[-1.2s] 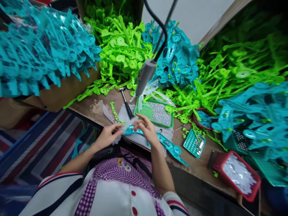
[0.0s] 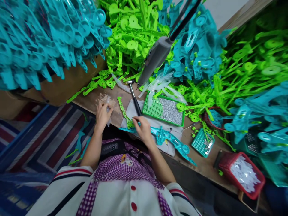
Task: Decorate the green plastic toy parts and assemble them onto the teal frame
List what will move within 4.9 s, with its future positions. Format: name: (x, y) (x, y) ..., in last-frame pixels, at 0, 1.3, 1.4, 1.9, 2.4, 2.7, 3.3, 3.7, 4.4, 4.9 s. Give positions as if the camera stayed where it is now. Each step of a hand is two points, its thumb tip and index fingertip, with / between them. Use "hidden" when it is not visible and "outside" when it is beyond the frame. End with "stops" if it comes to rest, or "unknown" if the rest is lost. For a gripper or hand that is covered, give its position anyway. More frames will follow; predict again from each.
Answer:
clear curved plastic blade: (108, 114) (114, 116) (113, 112) (113, 108) (113, 109) (111, 108) (121, 111) (123, 114) (123, 114) (123, 117)
left hand: (112, 109)/(111, 107) (116, 110)/(113, 108) (114, 108)/(111, 104) (125, 118)/(127, 119) (117, 113)/(115, 108) (110, 113)/(109, 108) (122, 110)/(117, 108) (126, 112)/(119, 111) (123, 114)/(121, 107) (122, 112)/(120, 107)

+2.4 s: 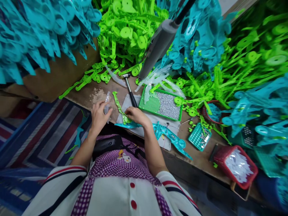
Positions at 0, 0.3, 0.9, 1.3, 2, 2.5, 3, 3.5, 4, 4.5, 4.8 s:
clear curved plastic blade: (107, 104) (106, 103) (114, 106) (117, 110) (118, 109) (117, 112) (116, 111) (115, 108) stops
green plastic arm cover with disc: hidden hidden hidden hidden hidden hidden (96, 78) (95, 76) (98, 77) (121, 107) (119, 110)
left hand: (112, 109)/(110, 103) (105, 109)/(105, 104) (117, 105)/(112, 103) (121, 107)/(114, 106) (118, 109)/(117, 102) (117, 107)/(115, 102) (112, 96)/(110, 89) (106, 82)/(106, 85) (100, 85)/(100, 88) (113, 112)/(114, 110) (112, 100)/(114, 97)
right hand: (128, 115)/(124, 115) (127, 115)/(124, 115) (127, 115)/(125, 116) (128, 116)/(125, 116) (127, 116)/(125, 117) (127, 116)/(124, 117) (126, 114)/(122, 112) (123, 97)/(119, 96) (113, 106)/(109, 104) (126, 112)/(123, 112) (125, 115)/(123, 115)

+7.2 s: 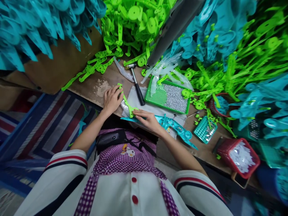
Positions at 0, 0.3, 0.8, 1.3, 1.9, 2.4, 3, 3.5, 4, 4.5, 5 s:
gray electric screwdriver: (173, 27) (173, 27) (173, 27) (198, 56) (195, 65) (191, 66) (207, 60) (143, 58) (139, 58) (120, 65) (196, 48)
clear curved plastic blade: (124, 106) (124, 105) (127, 112) (128, 111) (129, 110) (129, 109) (129, 109) (128, 110) (127, 109) (127, 110) (122, 98)
green plastic arm cover with disc: (126, 103) (127, 102) (129, 106) (129, 107) (129, 107) (129, 107) (129, 107) (131, 108) (131, 107) (131, 108) (128, 104)
left hand: (122, 94)/(123, 90) (122, 94)/(123, 90) (124, 100)/(125, 95) (124, 100)/(125, 94) (124, 100)/(124, 96) (124, 100)/(123, 96) (124, 100)/(123, 96) (124, 100)/(125, 96) (125, 100)/(125, 97) (125, 101)/(126, 96) (135, 119)/(134, 109)
right hand: (134, 117)/(129, 114) (135, 121)/(128, 115) (141, 120)/(136, 115) (190, 53)/(174, 55) (192, 60)/(172, 62) (190, 63)/(170, 64) (212, 58)/(184, 60) (141, 52)/(126, 60) (137, 54)/(124, 63) (110, 72)/(114, 78) (173, 52)/(167, 57)

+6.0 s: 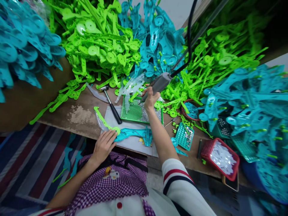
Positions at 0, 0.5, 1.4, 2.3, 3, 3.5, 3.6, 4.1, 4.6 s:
gray electric screwdriver: (158, 86) (100, 106) (86, 112) (150, 84) (105, 120) (89, 123) (93, 122) (118, 115) (131, 103)
clear curved plastic blade: (100, 121) (98, 123) (97, 123) (92, 117) (93, 114) (91, 114) (91, 114) (89, 114) (87, 114)
green plastic arm cover with disc: (105, 122) (105, 125) (102, 124) (99, 118) (99, 116) (98, 117) (98, 118) (96, 119) (94, 118)
left hand: (115, 141)/(119, 133) (114, 139)/(118, 133) (114, 139)/(117, 135) (110, 121)/(110, 123) (108, 123)/(109, 125) unknown
right hand: (150, 84)/(144, 87) (97, 110)/(97, 108) (86, 118)/(94, 117) (141, 83)/(135, 87) (100, 124)/(98, 119) (87, 128)/(93, 124) unknown

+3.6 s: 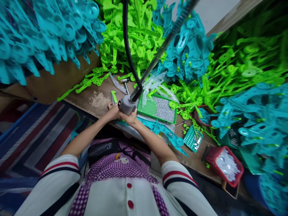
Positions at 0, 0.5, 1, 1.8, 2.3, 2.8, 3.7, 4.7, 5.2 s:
gray electric screwdriver: (134, 103) (166, 99) (178, 90) (204, 69) stops
teal plastic bow frame: (157, 128) (157, 128) (157, 128) (153, 126) (148, 126) (153, 128) (167, 131) (158, 128) (147, 124)
clear curved plastic blade: (113, 101) (111, 101) (112, 101) (116, 106) (118, 109) stops
green plastic arm with disc: hidden hidden hidden hidden hidden hidden hidden (203, 131) (184, 136)

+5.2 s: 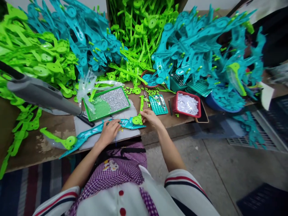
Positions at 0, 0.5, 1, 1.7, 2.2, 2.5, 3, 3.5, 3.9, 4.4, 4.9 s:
teal plastic bow frame: (104, 128) (104, 129) (101, 133) stops
green plastic arm with disc: (140, 112) (134, 115) (132, 115) (133, 114) (134, 115) (134, 115) (134, 115) (134, 114) (136, 116) stops
left hand: (119, 125)/(121, 126) (105, 120)/(109, 123) (112, 113)/(112, 118) (115, 126)/(117, 123) (131, 124)/(133, 125) (132, 123)/(132, 124) (130, 124)/(132, 124) (133, 122)/(133, 114) (135, 124)/(135, 112) (135, 126)/(135, 109) (135, 125)/(136, 112)
right hand: (136, 111)/(141, 115) (131, 115)/(135, 118) (126, 113)/(126, 111) (131, 124)/(134, 132) (134, 124)/(133, 122) (132, 125)/(132, 125) (132, 123)/(132, 124) (137, 118)/(136, 120) (141, 107)/(140, 109) (138, 108)/(138, 110) (137, 109)/(137, 109)

